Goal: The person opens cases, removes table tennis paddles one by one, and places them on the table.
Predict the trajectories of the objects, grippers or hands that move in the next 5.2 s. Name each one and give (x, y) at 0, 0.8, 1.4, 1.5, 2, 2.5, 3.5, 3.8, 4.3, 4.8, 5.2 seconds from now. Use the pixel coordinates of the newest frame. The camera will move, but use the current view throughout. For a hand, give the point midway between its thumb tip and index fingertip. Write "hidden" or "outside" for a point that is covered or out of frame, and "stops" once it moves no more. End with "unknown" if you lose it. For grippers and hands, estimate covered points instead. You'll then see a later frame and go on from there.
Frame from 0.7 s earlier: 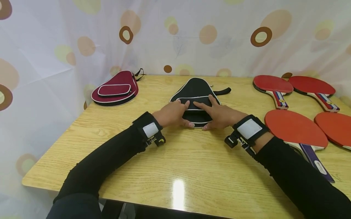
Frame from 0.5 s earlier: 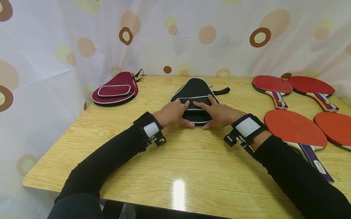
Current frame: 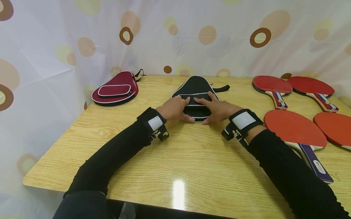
black paddle case with white trim: (196, 99) (196, 95) (196, 93) (196, 93) (196, 92) (196, 92) (196, 92) (194, 92) (191, 92) hidden hidden
left hand: (195, 109) (196, 104) (196, 102) (196, 102) (196, 101) (196, 101) (210, 97) unknown
right hand: (201, 110) (202, 105) stops

